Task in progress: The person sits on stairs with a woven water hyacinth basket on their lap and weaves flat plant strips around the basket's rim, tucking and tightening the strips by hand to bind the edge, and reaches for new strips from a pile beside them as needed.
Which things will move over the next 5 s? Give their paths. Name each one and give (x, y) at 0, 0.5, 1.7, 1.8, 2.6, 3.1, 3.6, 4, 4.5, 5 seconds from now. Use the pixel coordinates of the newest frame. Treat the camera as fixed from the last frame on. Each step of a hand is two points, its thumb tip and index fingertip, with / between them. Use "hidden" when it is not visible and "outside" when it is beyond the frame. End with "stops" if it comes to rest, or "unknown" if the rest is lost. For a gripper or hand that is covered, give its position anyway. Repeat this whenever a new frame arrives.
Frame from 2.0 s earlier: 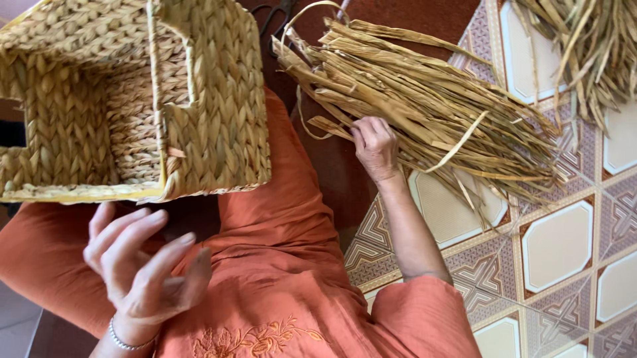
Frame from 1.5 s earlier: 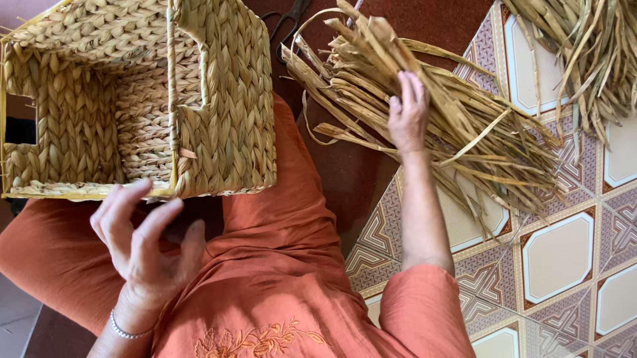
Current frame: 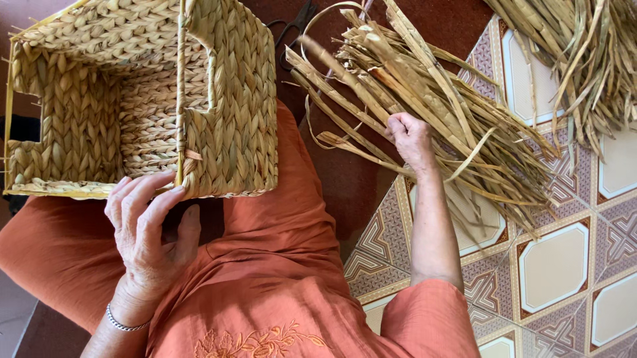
woven water hyacinth basket: (146, 102) (130, 92) stops
long flat dried plant strip: (393, 121) (336, 114) (218, 247) (213, 252) (154, 240) (234, 261) (222, 273) (211, 281) (177, 232) (177, 196)
loose pile of dried plant strips: (438, 117) (425, 114) stops
left hand: (190, 206)/(179, 189) (179, 210)/(151, 178) (181, 202)/(175, 184) (181, 207)/(177, 186) (129, 221)/(103, 218) (151, 196)/(152, 194) (139, 205)/(131, 195) (145, 215)/(131, 210) (128, 205)/(115, 210) outside
right hand: (391, 120)/(387, 121) (352, 123)/(355, 121) (168, 215)/(160, 177) (152, 215)/(143, 185) (131, 213)/(116, 210) (174, 183)/(168, 185) (161, 200)/(157, 191) (153, 205)/(140, 202) (183, 224)/(188, 217) (430, 71)/(418, 80)

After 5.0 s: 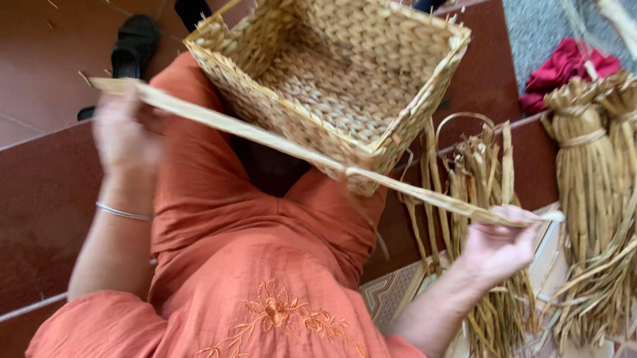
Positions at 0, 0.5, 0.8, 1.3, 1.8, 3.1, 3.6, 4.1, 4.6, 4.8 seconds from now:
woven water hyacinth basket: (328, 75) (328, 75) (328, 75) (328, 75) (328, 75) (328, 75) (328, 75) (328, 75) (361, 87) (361, 83)
long flat dried plant strip: (333, 166) (297, 203) (272, 195) (267, 199) (238, 200) (255, 215) (266, 223) (383, 229) (468, 264) (513, 282)
left hand: (127, 76)/(131, 78) (53, 87)/(61, 81) (251, 167)/(250, 154) (322, 213)/(326, 207) (308, 204)/(307, 200) (337, 227)/(335, 230) (342, 232)/(341, 234) (364, 248)/(379, 234) (393, 158)/(407, 132) (401, 162)/(408, 125)
right hand: (539, 221)/(534, 222) (519, 270)/(526, 274) (439, 234)/(440, 229) (379, 222)/(383, 223) (483, 241)/(476, 251) (432, 228)/(430, 230) (453, 246)/(454, 246) (543, 266)/(532, 278) unknown

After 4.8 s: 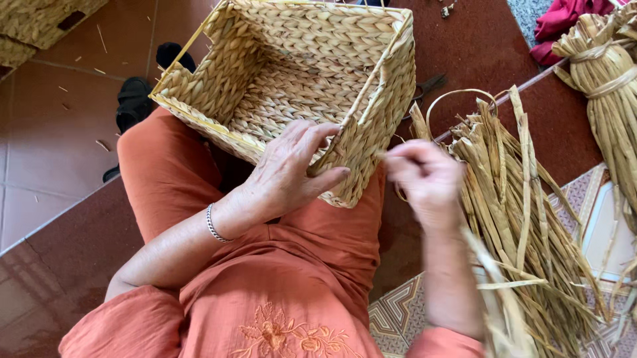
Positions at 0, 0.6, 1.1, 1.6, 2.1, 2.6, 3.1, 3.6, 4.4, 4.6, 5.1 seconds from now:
long flat dried plant strip: (503, 288) (446, 270) (453, 266) (448, 270) (454, 265) (460, 259) (459, 261) (398, 191) (308, 230) (298, 215) (98, 115)
left hand: (342, 170)/(335, 130) (323, 173)/(322, 160) (321, 172)/(321, 159) (325, 158)/(323, 146) (324, 159)/(327, 149) (327, 139)/(333, 136) (312, 147)/(312, 145) (331, 149)/(329, 128) (308, 159)/(321, 141) (278, 149)/(296, 140) (43, 104)/(75, 98)
right hand: (398, 157)/(396, 158) (343, 158)/(347, 158) (337, 151)/(343, 159) (351, 146)/(350, 149) (339, 142)/(343, 151) (339, 142)/(344, 146) (363, 164)/(366, 158) (400, 196)/(406, 199) (327, 163)/(339, 151) (331, 147)/(337, 146) (338, 143)/(342, 143)

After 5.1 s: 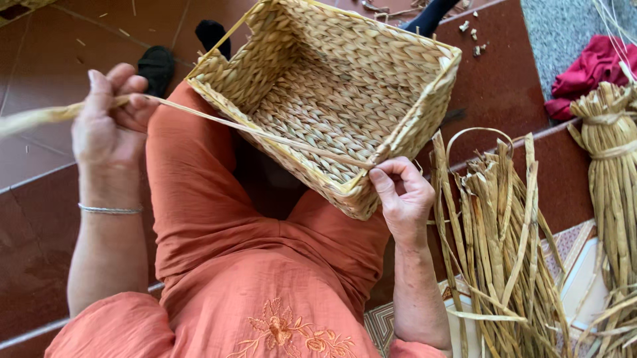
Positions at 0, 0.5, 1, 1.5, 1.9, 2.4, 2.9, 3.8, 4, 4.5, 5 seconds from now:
woven water hyacinth basket: (326, 101) (317, 92) (319, 100) (332, 104) (335, 104) (329, 97) (324, 94) (329, 98) (330, 97) (327, 101) (327, 106)
long flat dried plant strip: (149, 98) (87, 82) (110, 95) (229, 186) (291, 222) (280, 225) (269, 217) (264, 214) (264, 212) (383, 284) (442, 270)
left hand: (86, 72)/(119, 71) (28, 55)/(30, 46) (10, 49)/(11, 32) (205, 75)/(232, 101) (345, 184)/(347, 171) (350, 187)/(361, 173) (355, 180)/(364, 169) (359, 180)/(364, 169) (363, 179)/(365, 170) (369, 176)/(370, 170) (366, 180)/(364, 173)
right hand: (374, 171)/(377, 172) (372, 166)/(377, 161) (375, 172)/(381, 168) (372, 181)/(377, 176) (367, 183)/(376, 178) (369, 182)/(377, 176) (370, 183)/(379, 176) (369, 193)/(377, 183) (367, 189)/(376, 185) (422, 235)/(428, 239) (497, 335)/(504, 339)

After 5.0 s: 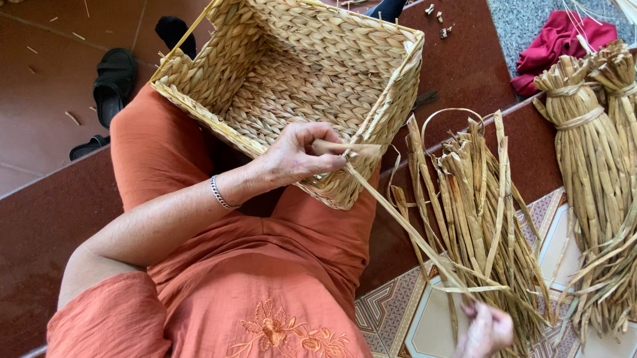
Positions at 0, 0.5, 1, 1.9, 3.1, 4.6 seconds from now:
woven water hyacinth basket: (296, 92) (300, 96) (307, 100) (309, 94) (312, 93) (293, 79)
long flat dried plant strip: (423, 244) (416, 275) (395, 276) (402, 212) (298, 243) (107, 44)
left hand: (341, 162)/(339, 156) (341, 171)/(338, 161) (347, 164)/(336, 163) (341, 174)/(333, 161) (327, 163)/(328, 159) (4, 4)/(7, 3)
right hand: (480, 300)/(486, 303) (464, 327)/(471, 329) (404, 232)/(405, 223) (388, 207)/(393, 207) (343, 164)/(339, 142) (343, 164)/(354, 135)

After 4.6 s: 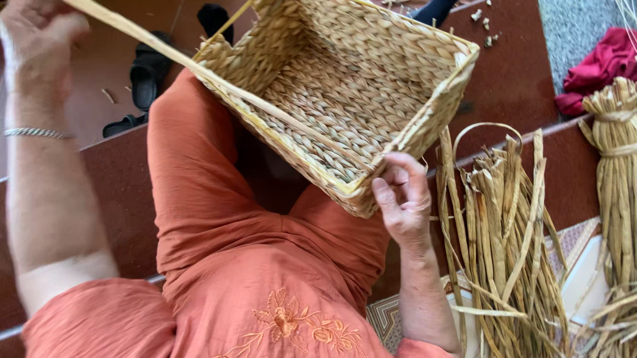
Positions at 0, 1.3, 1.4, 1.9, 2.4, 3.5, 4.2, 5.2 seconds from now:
woven water hyacinth basket: (336, 94) (341, 99) (340, 98) (338, 98) (336, 94) (333, 96) (332, 82) (347, 49)
long flat dried plant strip: (169, 52) (409, 208) (388, 223) (436, 170) (471, 131) (521, 142) (453, 292) (420, 230)
left hand: (79, 4)/(81, 3) (356, 171)/(360, 158) (357, 175)/(359, 163) (363, 177)/(364, 164) (361, 175)/(362, 162) (367, 175)/(368, 166) (362, 176)/(367, 167) (378, 158)/(371, 141)
right hand: (376, 182)/(391, 156) (368, 196)/(374, 185) (366, 197)/(375, 184) (364, 191)/(377, 180) (367, 189)/(372, 182) (434, 240)/(433, 244) (492, 333)/(499, 342) (420, 198)/(416, 182)

